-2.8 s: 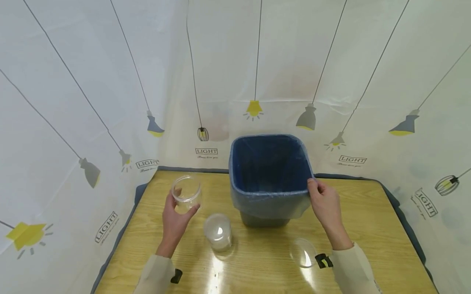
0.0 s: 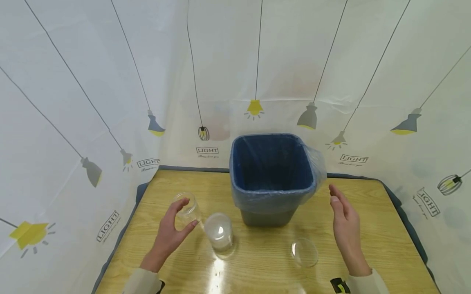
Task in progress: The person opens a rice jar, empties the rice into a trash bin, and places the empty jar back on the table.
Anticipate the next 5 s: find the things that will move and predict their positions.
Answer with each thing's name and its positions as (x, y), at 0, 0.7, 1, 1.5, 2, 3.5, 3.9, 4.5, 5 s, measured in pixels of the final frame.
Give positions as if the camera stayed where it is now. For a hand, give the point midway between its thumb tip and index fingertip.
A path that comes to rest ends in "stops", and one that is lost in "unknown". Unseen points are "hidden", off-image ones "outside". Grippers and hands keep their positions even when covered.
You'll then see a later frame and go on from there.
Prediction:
clear plastic rice jar: (220, 234) (220, 234) (220, 234) (220, 235) (224, 231) (260, 236) (265, 237) (268, 238) (270, 241)
clear round jar lid: (218, 225) (218, 225) (218, 225) (218, 226) (226, 225) (274, 231) (279, 233) (281, 232) (281, 236)
left hand: (195, 207) (220, 218) (217, 223) (223, 230) (227, 229) (259, 232) (265, 233) (269, 234) (271, 237)
right hand: (329, 188) (326, 198) (326, 200) (324, 201) (324, 204) (289, 215) (278, 216) (276, 215) (273, 223)

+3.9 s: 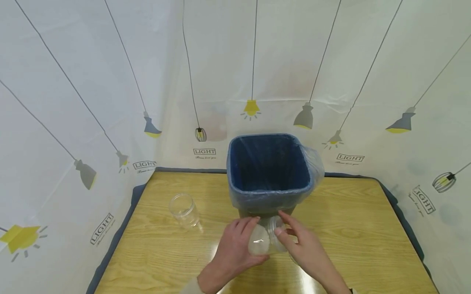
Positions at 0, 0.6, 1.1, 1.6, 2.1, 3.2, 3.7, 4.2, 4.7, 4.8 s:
right hand: (276, 216) (274, 215) (270, 223) (269, 231) (272, 234) (272, 225) (273, 232) (275, 226) stops

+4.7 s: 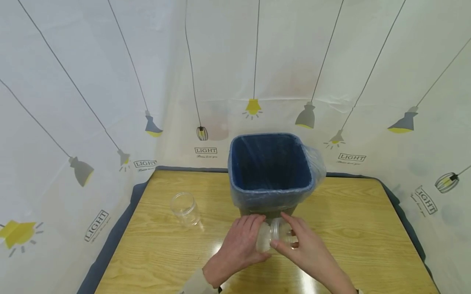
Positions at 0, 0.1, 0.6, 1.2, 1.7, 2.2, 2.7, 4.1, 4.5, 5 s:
clear round jar lid: (280, 233) (280, 233) (280, 236) (280, 238) (282, 233) (281, 236) (281, 239) (282, 235) (297, 229) (318, 233)
right hand: (275, 222) (274, 224) (274, 231) (274, 234) (278, 220) (274, 228) (274, 232) (276, 229) (292, 223) (312, 224)

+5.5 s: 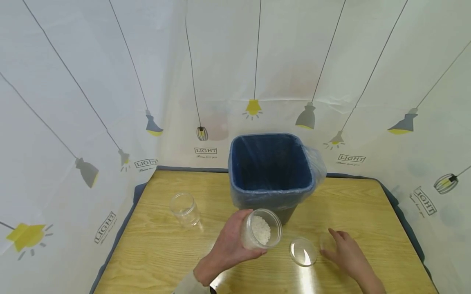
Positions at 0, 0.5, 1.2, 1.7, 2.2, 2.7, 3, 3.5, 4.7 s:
clear plastic rice jar: (259, 230) (258, 229) (257, 228) (250, 225) (231, 215) (220, 199) (217, 187) (223, 167) (238, 157)
clear round jar lid: (327, 244) (333, 250) (334, 253) (331, 252) stops
left hand: (258, 228) (257, 227) (256, 226) (249, 222) (234, 212) (224, 196) (220, 185) (222, 167) (235, 156)
right hand: (321, 234) (324, 241) (322, 241) (327, 209) (316, 173) (306, 172) (305, 172) unknown

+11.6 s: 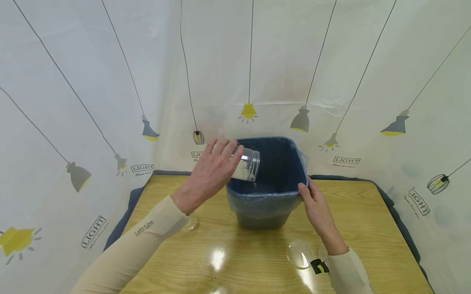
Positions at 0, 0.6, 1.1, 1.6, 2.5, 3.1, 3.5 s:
left hand: (236, 152) (237, 154) (238, 154) (238, 155) (239, 157) (240, 158) (240, 163)

